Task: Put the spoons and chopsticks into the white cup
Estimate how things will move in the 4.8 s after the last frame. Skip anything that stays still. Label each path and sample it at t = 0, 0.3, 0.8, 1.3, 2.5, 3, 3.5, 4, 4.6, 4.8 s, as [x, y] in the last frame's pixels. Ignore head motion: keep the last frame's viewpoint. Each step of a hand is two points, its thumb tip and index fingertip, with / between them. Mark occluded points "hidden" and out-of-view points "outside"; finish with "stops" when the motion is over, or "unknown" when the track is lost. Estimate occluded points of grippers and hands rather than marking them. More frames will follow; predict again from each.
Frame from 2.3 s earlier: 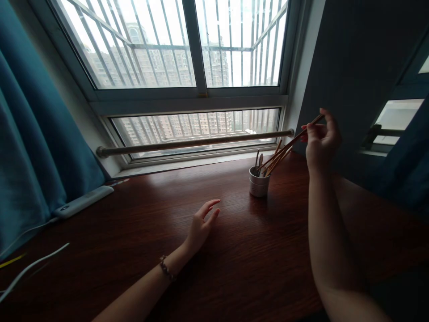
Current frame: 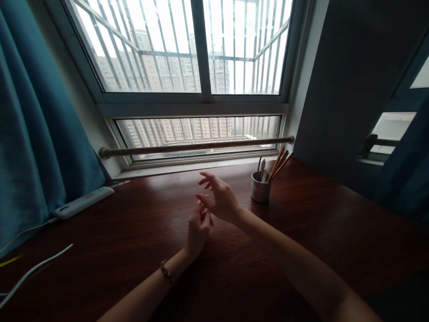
left hand: [212, 209]/[208, 197] [215, 212]/[211, 191] [226, 266]/[230, 253] [226, 236]/[234, 238] stops
right hand: [199, 196]/[201, 175] [198, 245]/[199, 207] [200, 275]/[193, 239] [201, 273]/[195, 238] stops

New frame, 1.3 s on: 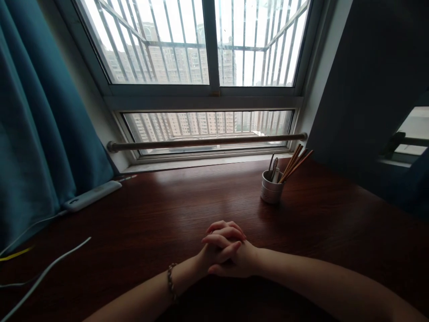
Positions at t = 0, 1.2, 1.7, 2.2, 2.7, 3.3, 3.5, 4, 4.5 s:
left hand: [238, 243]/[247, 245] [238, 244]/[244, 241] [237, 244]/[244, 241] [237, 245]/[244, 241] [238, 245]/[244, 242] [238, 245]/[244, 242] [237, 244]/[244, 242] [237, 243]/[243, 242] [238, 252]/[241, 237]
right hand: [210, 282]/[204, 243] [211, 278]/[205, 241] [211, 277]/[205, 241] [210, 279]/[204, 241] [211, 279]/[205, 241] [211, 278]/[205, 241] [211, 278]/[204, 240] [211, 278]/[204, 240] [212, 270]/[211, 241]

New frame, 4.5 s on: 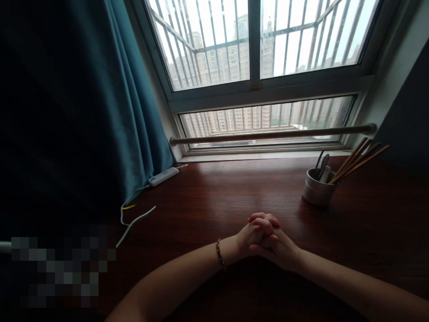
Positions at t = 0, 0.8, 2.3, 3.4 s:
right hand: [252, 249]/[251, 225] [269, 220]/[262, 208] [263, 227]/[261, 227] [264, 227]/[260, 226]

